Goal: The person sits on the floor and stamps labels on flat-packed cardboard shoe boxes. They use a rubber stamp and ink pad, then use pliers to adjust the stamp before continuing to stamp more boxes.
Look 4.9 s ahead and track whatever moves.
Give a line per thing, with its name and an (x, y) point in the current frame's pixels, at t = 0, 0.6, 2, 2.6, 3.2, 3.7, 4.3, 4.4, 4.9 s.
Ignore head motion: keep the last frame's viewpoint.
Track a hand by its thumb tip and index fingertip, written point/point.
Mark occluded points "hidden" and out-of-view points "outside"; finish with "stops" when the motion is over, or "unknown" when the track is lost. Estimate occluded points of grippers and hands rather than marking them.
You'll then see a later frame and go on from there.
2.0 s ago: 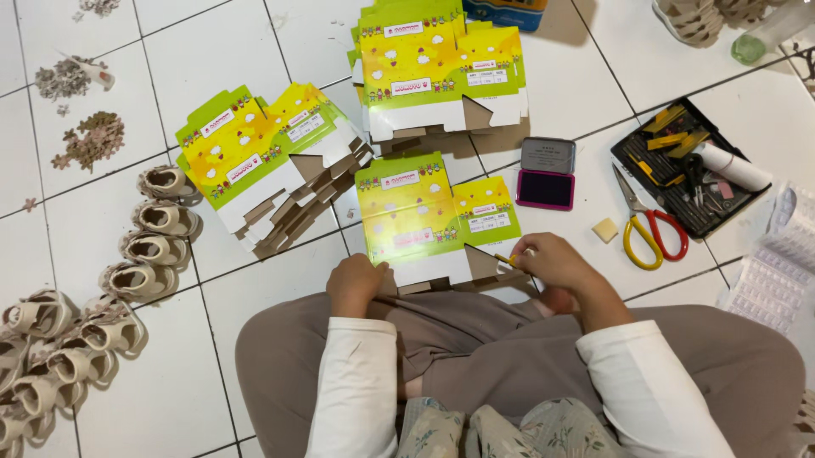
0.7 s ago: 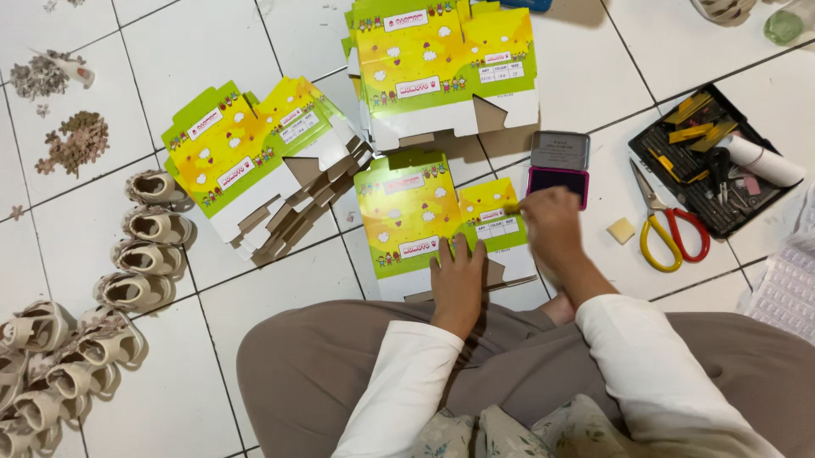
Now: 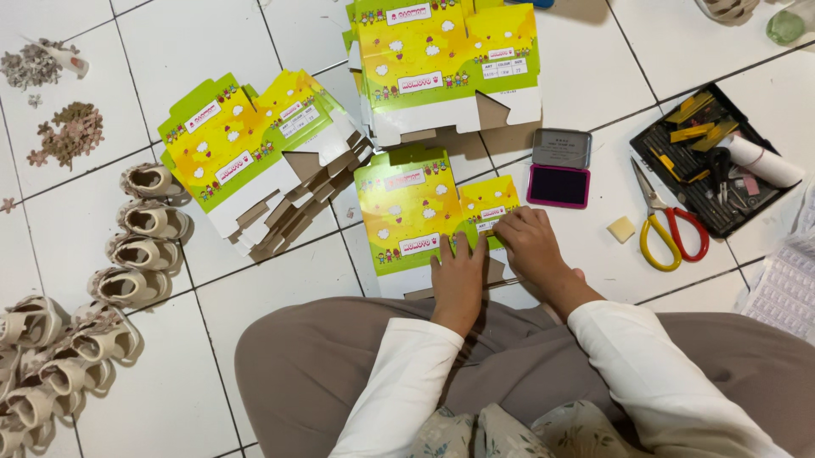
small yellow-handled rubber stamp: (492, 232) (516, 268) (544, 178) (479, 223) (505, 196) (537, 241) (573, 218) (573, 207) (545, 181)
flat yellow-green shoe box: (430, 226) (431, 222) (253, 155) (253, 155) (253, 155) (253, 155) hidden hidden hidden
flat yellow-green shoe box: hidden hidden (424, 220) (424, 220) (424, 220) (436, 214) (226, 138) (231, 141) (243, 158)
left hand: (473, 265)/(480, 234) (399, 269)/(375, 270) (462, 264)/(471, 236) (467, 266)/(471, 237) (454, 246)/(429, 211) (383, 260)/(364, 255) (191, 245)/(182, 240) (208, 234)/(192, 242) (459, 268)/(462, 239)
right hand: (507, 239)/(497, 229) (527, 264)/(527, 262) (557, 186)/(553, 179) (496, 230)/(486, 220) (515, 208)/(513, 199) (539, 241)/(537, 237) (582, 215)/(576, 212) (578, 206)/(577, 202) (555, 183)/(551, 179)

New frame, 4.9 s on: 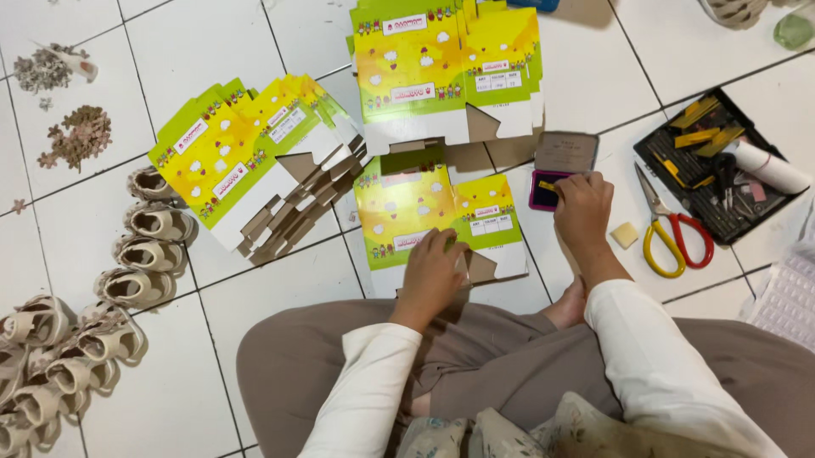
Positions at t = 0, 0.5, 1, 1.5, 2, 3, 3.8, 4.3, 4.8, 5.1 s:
small yellow-handled rubber stamp: (548, 186) (484, 229) (483, 232) (525, 248) (575, 254) (551, 187) (483, 228) (482, 230) (510, 254) (561, 241)
flat yellow-green shoe box: (429, 224) (429, 224) (429, 224) (430, 225) (430, 231) (250, 165) stops
flat yellow-green shoe box: hidden hidden hidden hidden hidden (427, 226) (427, 226) (427, 226) (433, 223) (448, 218)
left hand: (461, 273)/(464, 243) (456, 269)/(471, 241) (455, 270)/(473, 237) (395, 258)/(373, 252) (353, 294)/(349, 278) (463, 275)/(473, 240) (459, 267)/(471, 239) (458, 265)/(473, 232) (392, 255)/(379, 262) (389, 259)/(379, 246)
right hand: (557, 187)/(553, 184) (500, 238)/(492, 226) (499, 239)/(490, 229) (531, 253)/(531, 246) (578, 249)/(565, 246) (560, 191)/(558, 188) (499, 236)/(491, 227) (496, 233)/(487, 227) (516, 255)/(515, 250) (570, 238)/(562, 237)

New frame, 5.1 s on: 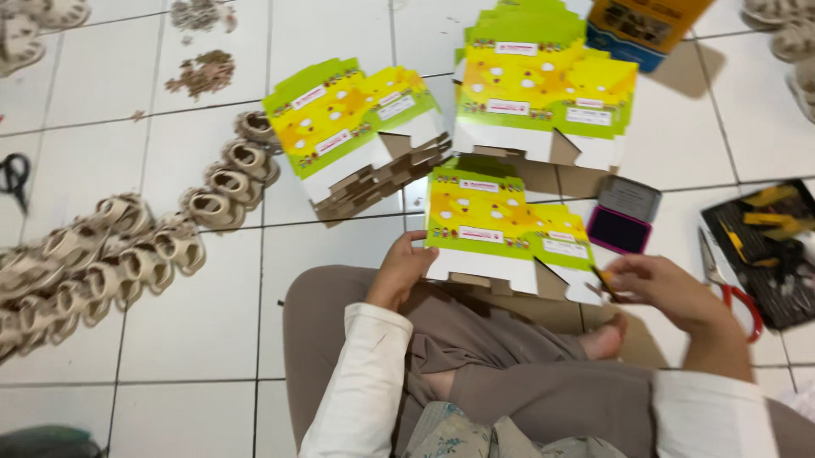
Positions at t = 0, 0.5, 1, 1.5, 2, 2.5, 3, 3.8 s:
small yellow-handled rubber stamp: (604, 281) (629, 268) (660, 243) (604, 227) (531, 254) (529, 253) (561, 282) (624, 235)
flat yellow-green shoe box: (500, 230) (350, 106) (347, 127) (347, 127) (347, 127) (347, 127) (347, 127) hidden
flat yellow-green shoe box: hidden (486, 232) (486, 232) (486, 232) (486, 232) (486, 232) (488, 231) (351, 123)
left hand: (437, 250)/(429, 238) (295, 184)/(277, 168) (512, 268)/(512, 244) (501, 283)/(517, 263) (502, 285)/(519, 263) (505, 279)/(521, 247) (431, 252)/(415, 246) (322, 193)/(296, 174)
right hand: (613, 281)/(606, 278) (635, 270)/(627, 263) (665, 238)/(669, 238) (615, 238)/(613, 232) (543, 264)/(538, 252) (545, 260)/(538, 249) (563, 284)/(560, 280) (636, 239)/(633, 235)

